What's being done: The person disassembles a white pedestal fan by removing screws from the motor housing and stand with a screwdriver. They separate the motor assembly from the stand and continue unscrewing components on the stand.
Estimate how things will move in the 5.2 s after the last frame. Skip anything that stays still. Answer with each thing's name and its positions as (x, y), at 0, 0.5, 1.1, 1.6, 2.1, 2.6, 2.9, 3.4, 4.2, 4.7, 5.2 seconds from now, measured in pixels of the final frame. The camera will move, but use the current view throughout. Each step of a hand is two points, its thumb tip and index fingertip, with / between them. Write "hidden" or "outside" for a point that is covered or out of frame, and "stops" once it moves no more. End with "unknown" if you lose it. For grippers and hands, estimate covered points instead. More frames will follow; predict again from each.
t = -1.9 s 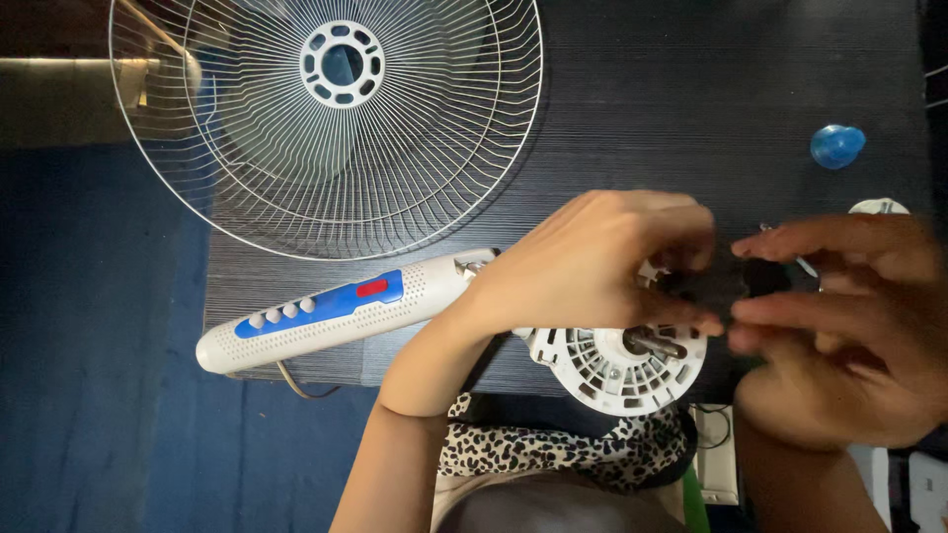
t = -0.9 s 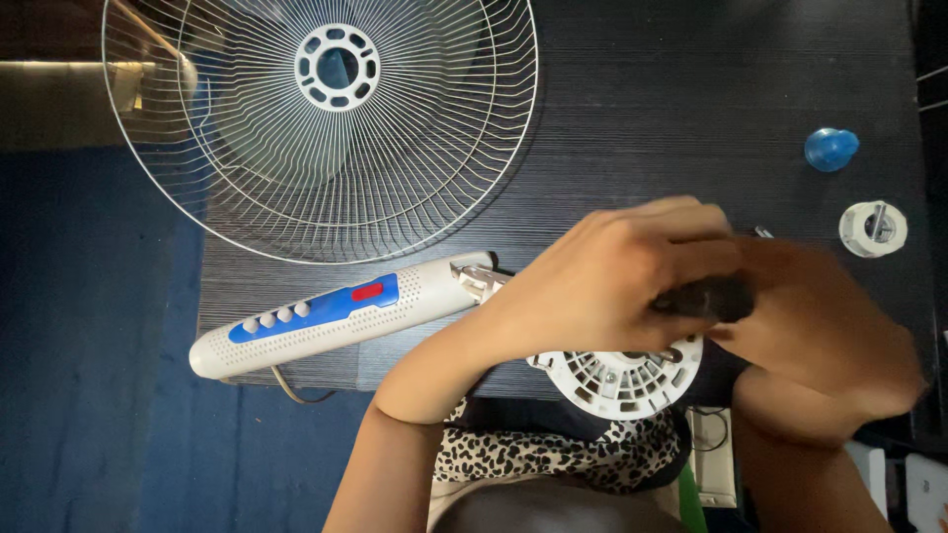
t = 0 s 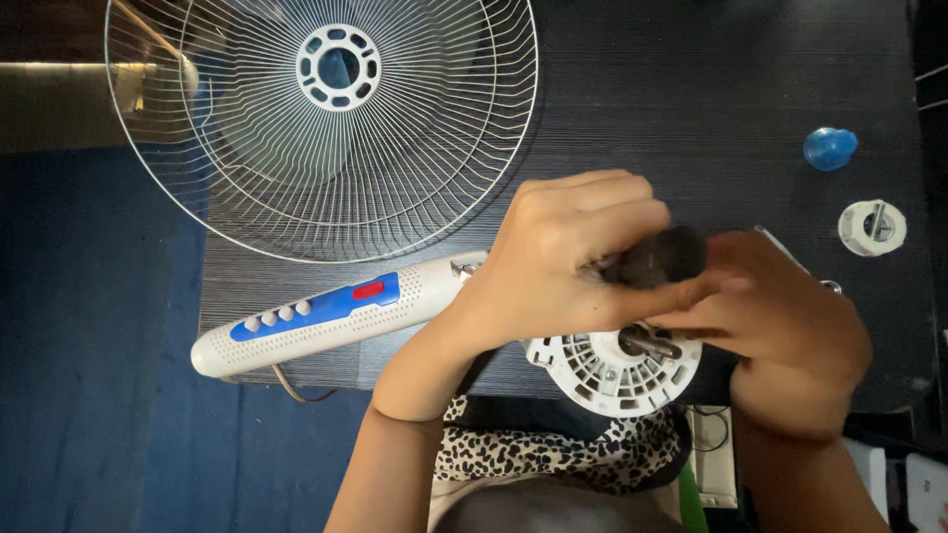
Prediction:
black-handled screwdriver: (655, 259) (653, 270) (641, 252) (676, 250) (688, 279) (722, 290) (716, 291) (718, 230) (674, 215) (640, 179) (638, 196)
small metal screw: hidden hidden hidden hidden hidden hidden hidden hidden (642, 301) (862, 272) (845, 297)
left hand: (713, 282)/(647, 245) (716, 296)/(639, 256) (725, 282)/(654, 260) (722, 303)/(680, 247) (717, 326)/(683, 267) (694, 333)/(686, 277) (707, 336)/(711, 278) (697, 277)/(691, 223) (679, 253)/(666, 200) (687, 237)/(665, 178) (691, 255)/(674, 193)
right hand: (651, 322)/(625, 311) (702, 280)/(693, 275) (671, 312)/(662, 280) (751, 315)/(760, 248) (694, 320)/(745, 255) (703, 351)/(745, 306) (707, 314)/(741, 279) (713, 269)/(748, 239) (636, 322)/(646, 314) (870, 285)/(883, 279) (848, 297)/(849, 299)

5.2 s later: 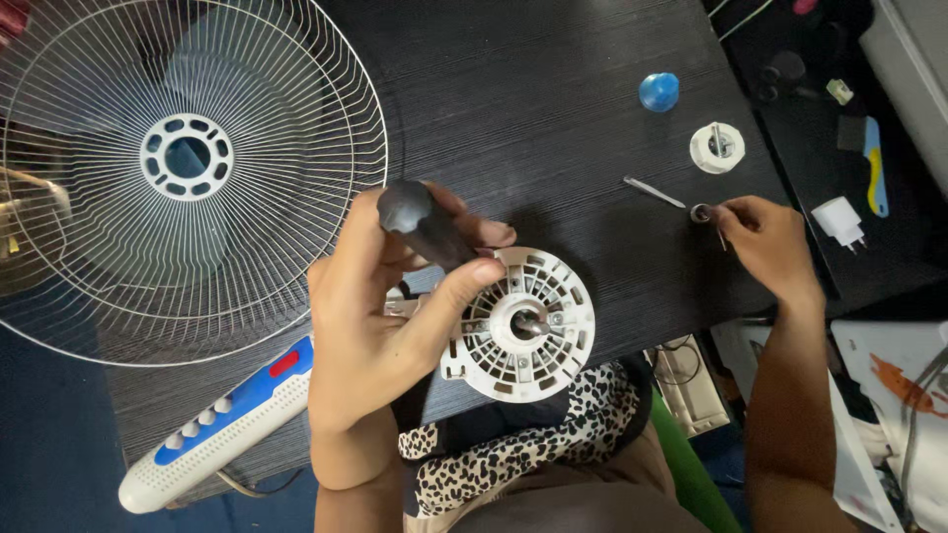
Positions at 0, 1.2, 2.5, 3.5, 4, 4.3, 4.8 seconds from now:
black-handled screwdriver: (425, 227) (626, 299) (631, 304) (587, 320) (591, 300) (605, 335) (619, 326)
left hand: (495, 258)/(453, 214) (624, 331)/(639, 273) (590, 351)/(648, 271) (574, 340)/(571, 323) (592, 342)/(567, 294) (604, 373)/(613, 290) (616, 366)/(623, 302)
right hand: (713, 212)/(717, 213) (608, 311)/(617, 253) (615, 320)/(636, 273) (583, 351)/(598, 329) (571, 345)/(588, 295) (662, 381)/(616, 316) (645, 336)/(647, 297)

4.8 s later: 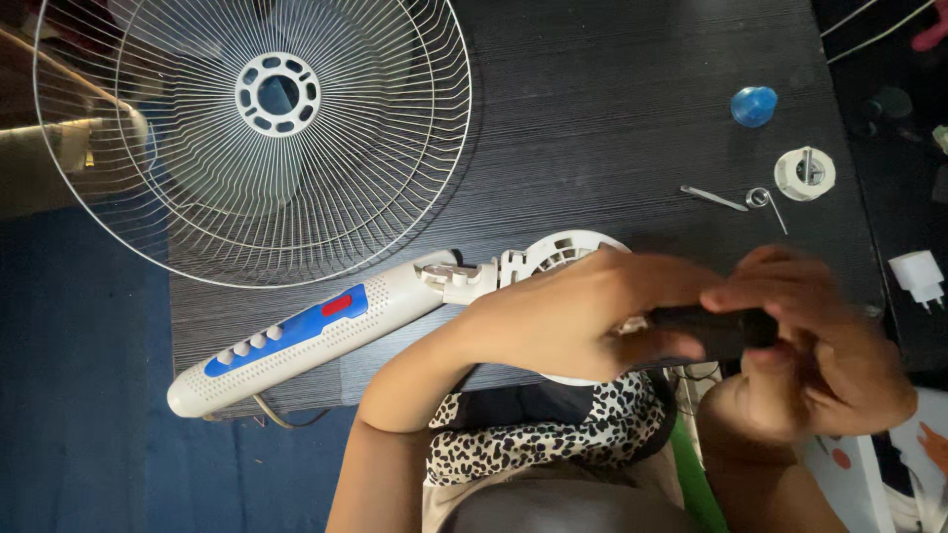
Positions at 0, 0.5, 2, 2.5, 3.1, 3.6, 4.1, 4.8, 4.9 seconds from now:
black-handled screwdriver: (711, 329) (700, 327) (579, 226) (593, 274) (601, 287) (611, 309) (611, 298) (612, 296) (625, 306)
small metal screw: hidden hidden hidden (795, 192) (760, 194) hidden hidden hidden hidden
left hand: (700, 369)/(720, 306) (690, 375)/(694, 292) (603, 278)/(580, 227) (593, 346)/(604, 236) (583, 330)/(607, 253) (607, 340)/(643, 283) (608, 331)/(643, 279) (590, 314)/(641, 247) (602, 334)/(652, 260)
right hand: (746, 343)/(747, 306) (747, 329)/(744, 300) (641, 317)/(648, 309) (791, 207)/(810, 186) (765, 200)/(781, 197) (570, 377)/(619, 306) (575, 375)/(647, 292) (609, 365)/(691, 284) (609, 362)/(690, 282)

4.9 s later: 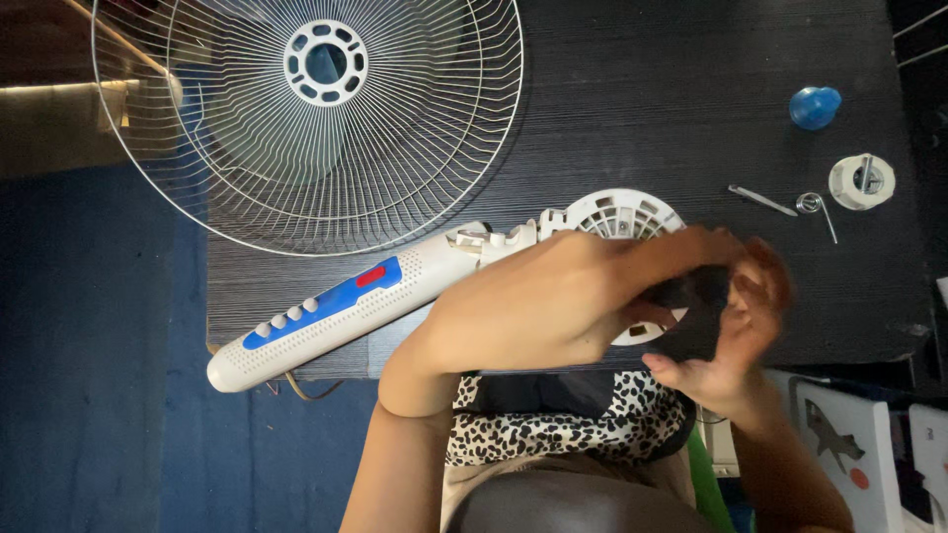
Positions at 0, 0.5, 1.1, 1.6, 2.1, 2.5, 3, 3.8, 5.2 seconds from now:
black-handled screwdriver: (687, 290) (712, 296) (710, 287) (709, 286) (707, 313) (710, 323) (717, 324) (688, 345) (626, 214)
left hand: (658, 318)/(724, 244) (650, 322)/(706, 271) (654, 311)/(702, 271) (649, 302)/(727, 240) (664, 333)/(653, 294) (703, 352)/(741, 259) (696, 363)/(688, 295) (690, 386)/(727, 278) (672, 279)/(639, 213)
right hand: (644, 353)/(743, 276) (719, 334)/(764, 276) (689, 309)/(757, 264) (684, 304)/(752, 267) (724, 322)/(709, 293) (696, 356)/(712, 289) (717, 331)/(731, 277) (712, 391)/(709, 326) (660, 301)/(672, 288)

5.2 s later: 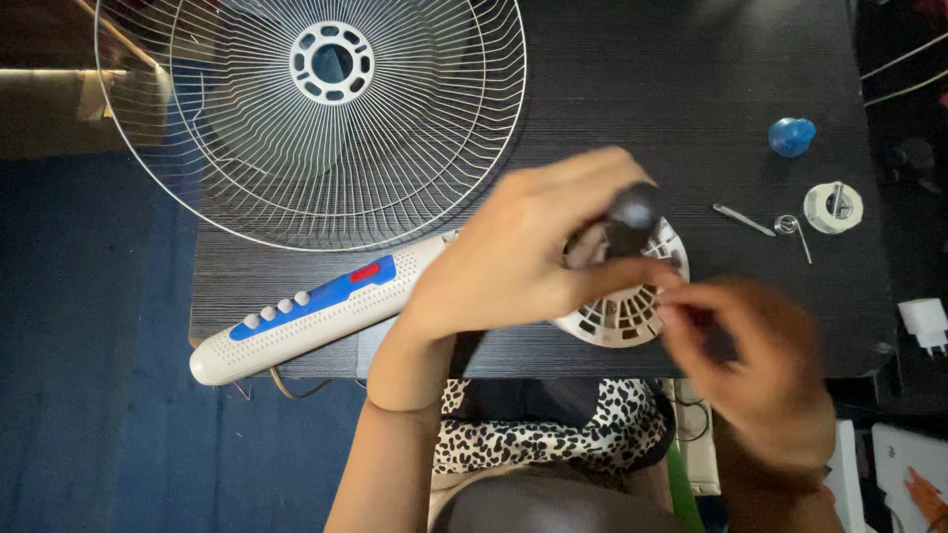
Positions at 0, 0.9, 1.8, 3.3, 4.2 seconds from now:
black-handled screwdriver: (630, 222) (567, 215) (591, 219) (607, 247) (627, 287)
small metal screw: (658, 302) (703, 282) (814, 241) hidden hidden
left hand: (673, 286)/(643, 222) (632, 267)/(607, 219) (626, 260)/(613, 221) (606, 280)/(614, 254) (616, 311)/(680, 253)
right hand: (657, 311)/(669, 298) (708, 295)/(719, 282) (821, 234)/(817, 234) (848, 304)/(879, 290) (670, 316)/(657, 276)

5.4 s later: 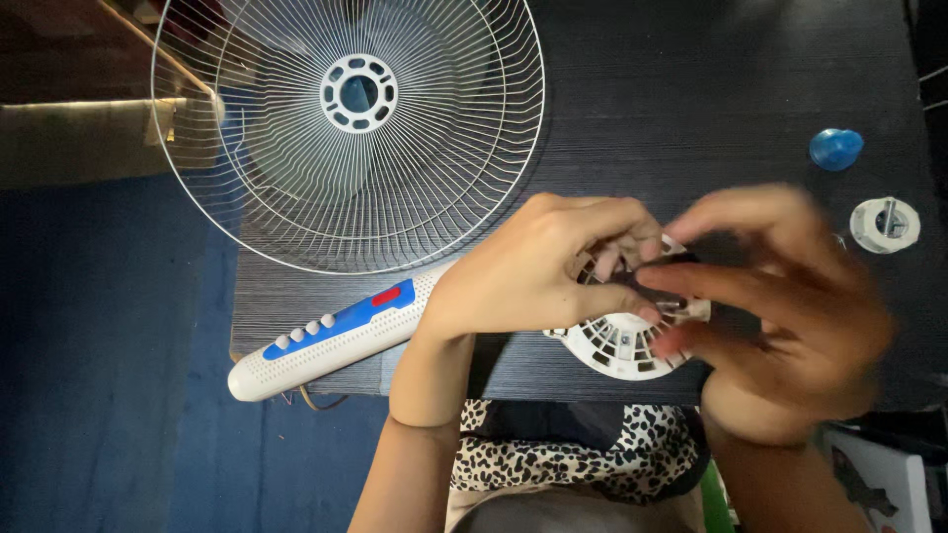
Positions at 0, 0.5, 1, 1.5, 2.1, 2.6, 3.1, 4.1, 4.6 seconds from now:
black-handled screwdriver: (655, 277) (606, 290) (581, 303) (600, 321) (589, 306) (590, 305) hidden hidden hidden
white fan stand with motor housing: (430, 284) (430, 284) (430, 284) (426, 308) (430, 287) (418, 297) (416, 299) (403, 310) (420, 290)
small metal screw: hidden hidden hidden (557, 325) hidden hidden hidden (562, 286) (668, 206)
left hand: (635, 312)/(633, 267) (618, 312)/(606, 259) (614, 314)/(578, 281) (527, 322)/(535, 317) (539, 290)/(527, 331) (540, 290)/(515, 347) (550, 285)/(521, 335) (541, 277)/(521, 307) (492, 278)/(523, 286)
right hand: (665, 304)/(665, 266) (596, 316)/(598, 271) (590, 341)/(573, 293) (590, 347)/(598, 312) (610, 317)/(598, 290) (623, 306)/(624, 293) (575, 295)/(573, 271) (582, 313)/(577, 294) (684, 224)/(696, 207)

